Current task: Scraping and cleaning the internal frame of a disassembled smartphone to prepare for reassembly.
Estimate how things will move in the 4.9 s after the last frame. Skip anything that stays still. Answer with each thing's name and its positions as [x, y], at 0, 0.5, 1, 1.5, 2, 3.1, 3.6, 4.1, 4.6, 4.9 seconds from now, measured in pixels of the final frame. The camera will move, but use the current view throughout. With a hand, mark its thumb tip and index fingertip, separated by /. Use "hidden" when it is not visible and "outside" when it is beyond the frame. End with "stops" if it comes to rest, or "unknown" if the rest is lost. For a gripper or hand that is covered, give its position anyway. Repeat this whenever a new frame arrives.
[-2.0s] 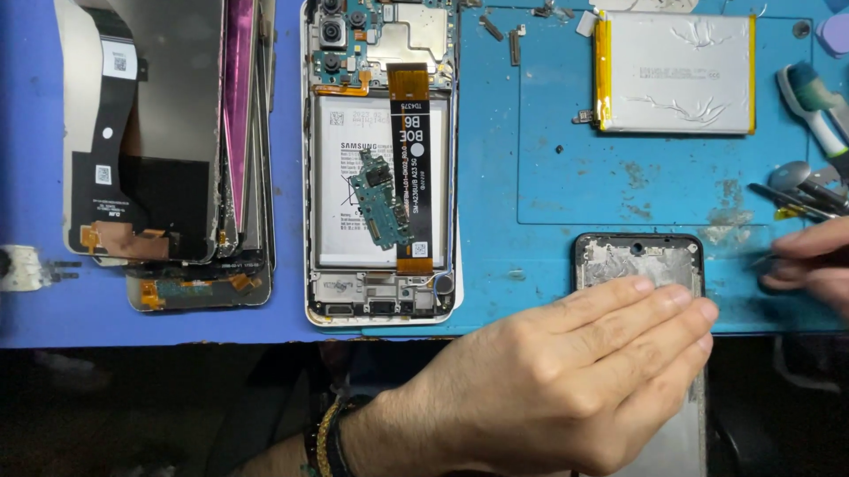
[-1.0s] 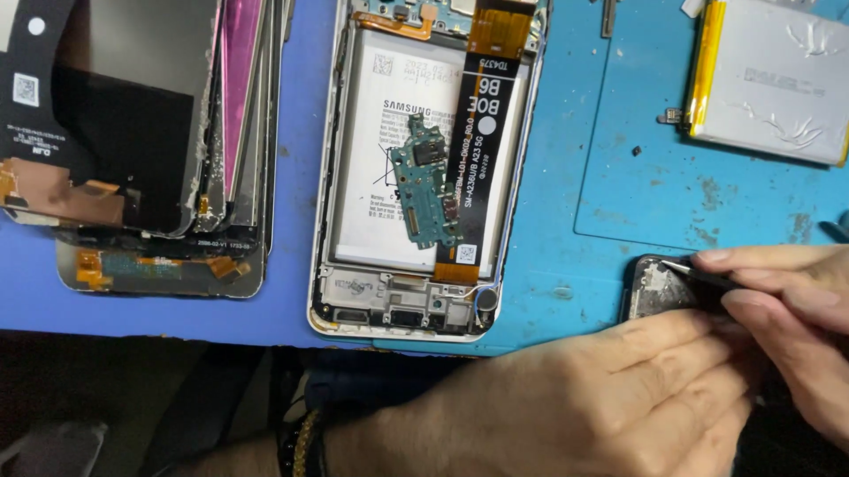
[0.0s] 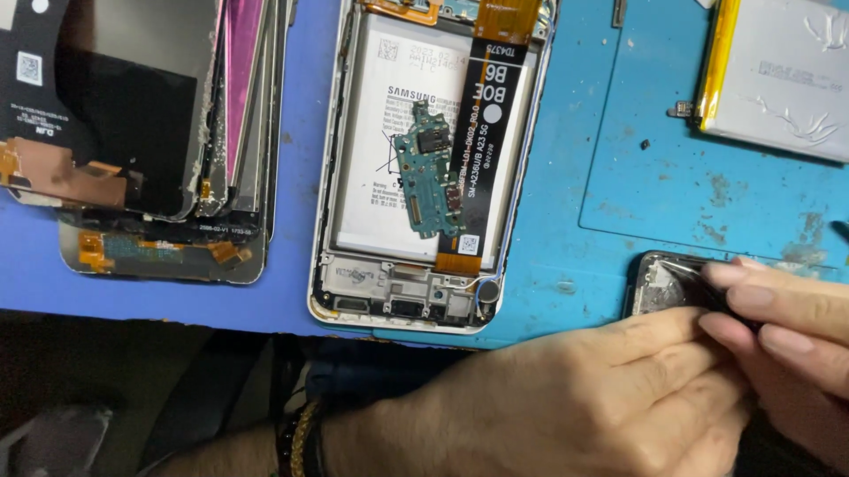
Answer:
black-edged smartphone frame with gray inner plate: [681, 387] [674, 380] [671, 386] [672, 387] [673, 387] [666, 392] [667, 395] [666, 405] [676, 433] [702, 437]
black tweezers with silver tips: [749, 302] [747, 302] [749, 286] [754, 291] [764, 278] [756, 278] [757, 273] [758, 272] [767, 268] [805, 263]
left hand: [725, 391]/[726, 397] [718, 397]/[720, 394] [711, 377]/[724, 371] [704, 391]/[721, 392] [715, 388]/[738, 378] [706, 392]/[727, 373] [702, 394]/[718, 380] [705, 397]/[717, 377] [713, 452]/[745, 398] [713, 460]/[779, 401]
right hand: [723, 323]/[784, 324] [784, 337]/[750, 288] [722, 302]/[767, 273] [756, 311]/[783, 277] [762, 291]/[756, 273] [758, 291]/[769, 262] [756, 279]/[749, 271] [745, 280]/[773, 260] [730, 275]/[763, 263] [808, 267]/[797, 243]

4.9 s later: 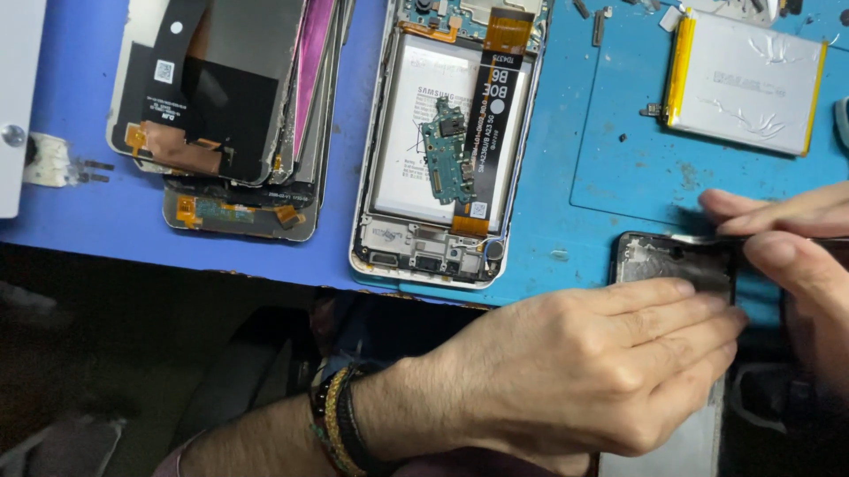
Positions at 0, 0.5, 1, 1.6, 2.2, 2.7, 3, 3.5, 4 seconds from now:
black-edged smartphone frame with gray inner plate: [667, 366] [717, 389] [716, 392] [687, 356] [677, 353] [678, 355] [679, 354] [677, 356] [728, 375]
black tweezers with silver tips: [773, 241] outside [796, 306] [739, 293] [753, 288] [725, 298] [736, 293] [763, 274] outside
left hand: [676, 383]/[727, 332] [707, 422]/[788, 367] [701, 419]/[791, 364] [713, 361]/[735, 334] [709, 363]/[729, 331] [709, 347]/[724, 344] [713, 349]/[727, 341] [703, 369]/[734, 329] [781, 415]/[821, 396]
right hand: [776, 245]/[765, 224] [783, 301]/[816, 273] unknown

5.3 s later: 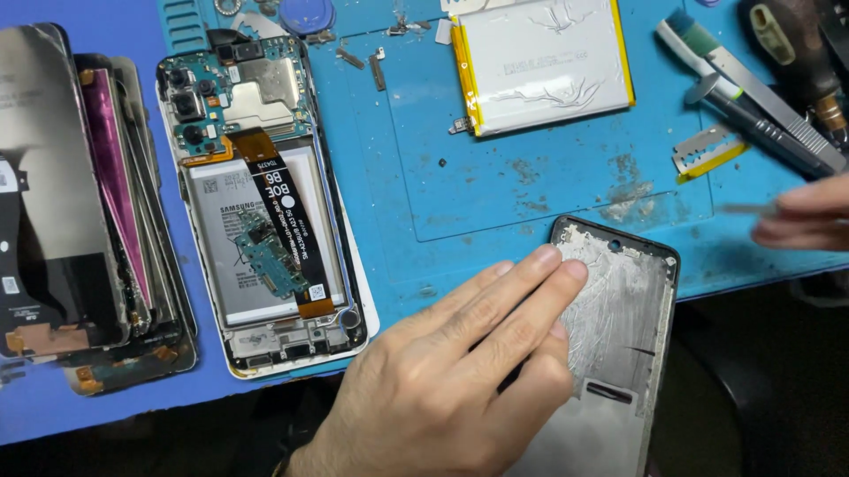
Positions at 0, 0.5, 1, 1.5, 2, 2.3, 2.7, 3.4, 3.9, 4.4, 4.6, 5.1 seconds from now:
black-edged smartphone frame with gray inner plate: [593, 364] [571, 352] [562, 342] [562, 341] [555, 338] [555, 340] [553, 344] [548, 338] [545, 345] stops
double-ended metal spatula: [809, 212] [721, 290] [698, 285] [697, 272] [689, 268] [705, 269] [694, 269] [704, 272] [663, 249] [684, 258] [674, 256] [672, 257]
left hand: [560, 346]/[537, 360] [561, 345]/[540, 354] [549, 323]/[538, 348] [546, 318]/[534, 348] [548, 317]/[526, 349] [549, 319]/[523, 351] [547, 320]/[523, 353] [545, 314]/[522, 346] [542, 326]/[515, 352] [547, 332]/[519, 353] stops
right hand: [817, 195]/[773, 179] [700, 300]/[677, 274] [675, 308]/[680, 283] [686, 282]/[670, 256] [661, 289]/[685, 262] [689, 278]/[673, 247] [685, 275]/[673, 246] [699, 281]/[661, 239] [651, 261]/[648, 247] [678, 268]/[633, 242] [679, 267]/[648, 250] [662, 272]/[624, 245]

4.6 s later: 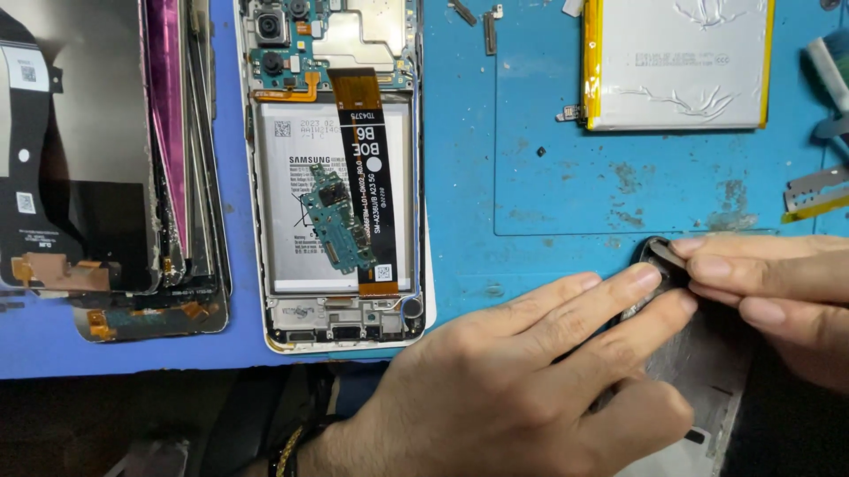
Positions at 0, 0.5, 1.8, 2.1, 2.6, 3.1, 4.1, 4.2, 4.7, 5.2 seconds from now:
black-edged smartphone frame with gray inner plate: [663, 384] [661, 385] [672, 391] [670, 386] [671, 390] [675, 384] [663, 375] [662, 376] [651, 372] [654, 376]
double-ended metal spatula: [752, 295] [752, 297] [795, 266] [811, 262] [824, 264] [829, 280] [781, 300] [781, 300] [773, 300] [770, 297]
left hand: [663, 375]/[633, 385] [666, 378]/[635, 388] [666, 379]/[636, 391] [659, 374]/[637, 390] [664, 381]/[643, 398] [662, 377]/[635, 398] [662, 360]/[639, 383] [663, 363]/[641, 383] [661, 362]/[645, 368] [660, 369]/[635, 382]
right hand: [757, 309]/[728, 286] [737, 311]/[701, 276] [800, 279]/[754, 207] [795, 242]/[781, 176] [765, 266]/[727, 236] [789, 295]/[811, 267] [727, 306]/[769, 301] [731, 309]/[770, 297] [735, 322]/[764, 295] [752, 283]/[715, 260]

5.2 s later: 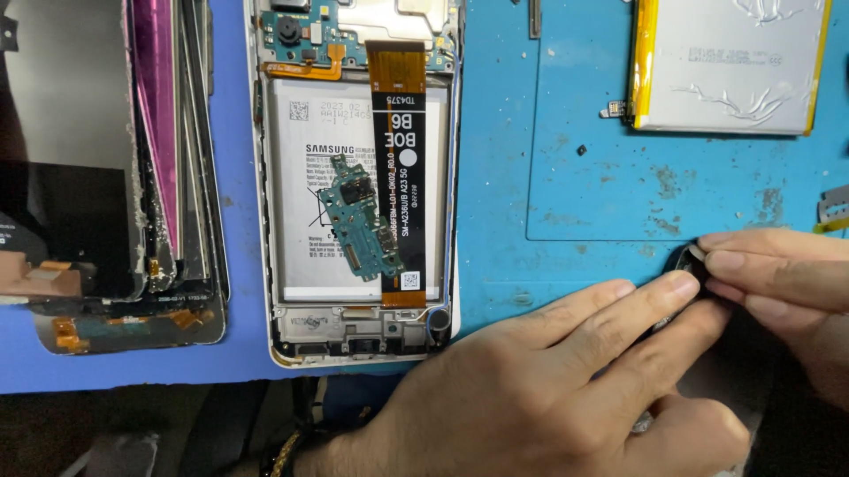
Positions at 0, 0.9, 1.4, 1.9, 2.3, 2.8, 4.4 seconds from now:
black-edged smartphone frame with gray inner plate: [692, 394] [691, 392] [691, 390] [692, 394] [693, 396] [693, 395] [753, 419]
double-ended metal spatula: [776, 305] [774, 297] [772, 305] [776, 308] [785, 297] [783, 301] [779, 259]
left hand: [696, 385]/[673, 399] [698, 388]/[675, 399] [703, 393]/[689, 397] [715, 408]/[704, 363] [694, 379]/[679, 396] [696, 391]/[695, 386] [703, 375]/[689, 399]
right hand: [759, 290]/[722, 266] [765, 306]/[745, 278] [762, 311]/[740, 274] [757, 314]/[725, 277] [756, 308]/[752, 272] [768, 305]/[748, 264] outside

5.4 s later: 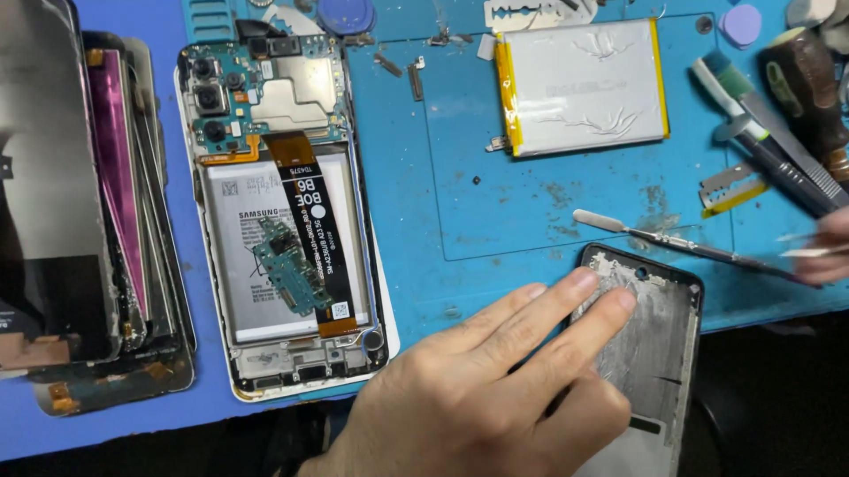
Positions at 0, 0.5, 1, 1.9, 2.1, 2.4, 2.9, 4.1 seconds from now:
black-edged smartphone frame with gray inner plate: [620, 384] [599, 375] [587, 372] [597, 378] [595, 379] [593, 388] [594, 393] [587, 374]
black tweezers with silver tips: [825, 245] [726, 265] [709, 272] [711, 267] [712, 256] [716, 221] [783, 226] [707, 268]
left hand: [598, 376]/[571, 397] [588, 359]/[600, 322] [580, 358]/[600, 317] [599, 372]/[575, 386] [592, 363]/[574, 385] [598, 384]/[575, 386] [590, 376]/[564, 401] [592, 368]/[577, 375]
right hand: [754, 241]/[733, 194] [723, 276]/[709, 255] [713, 273]/[705, 261] [712, 264]/[712, 255] [714, 251]/[709, 260] [692, 229]/[729, 219] [762, 249]/[754, 221] [720, 275]/[733, 248]

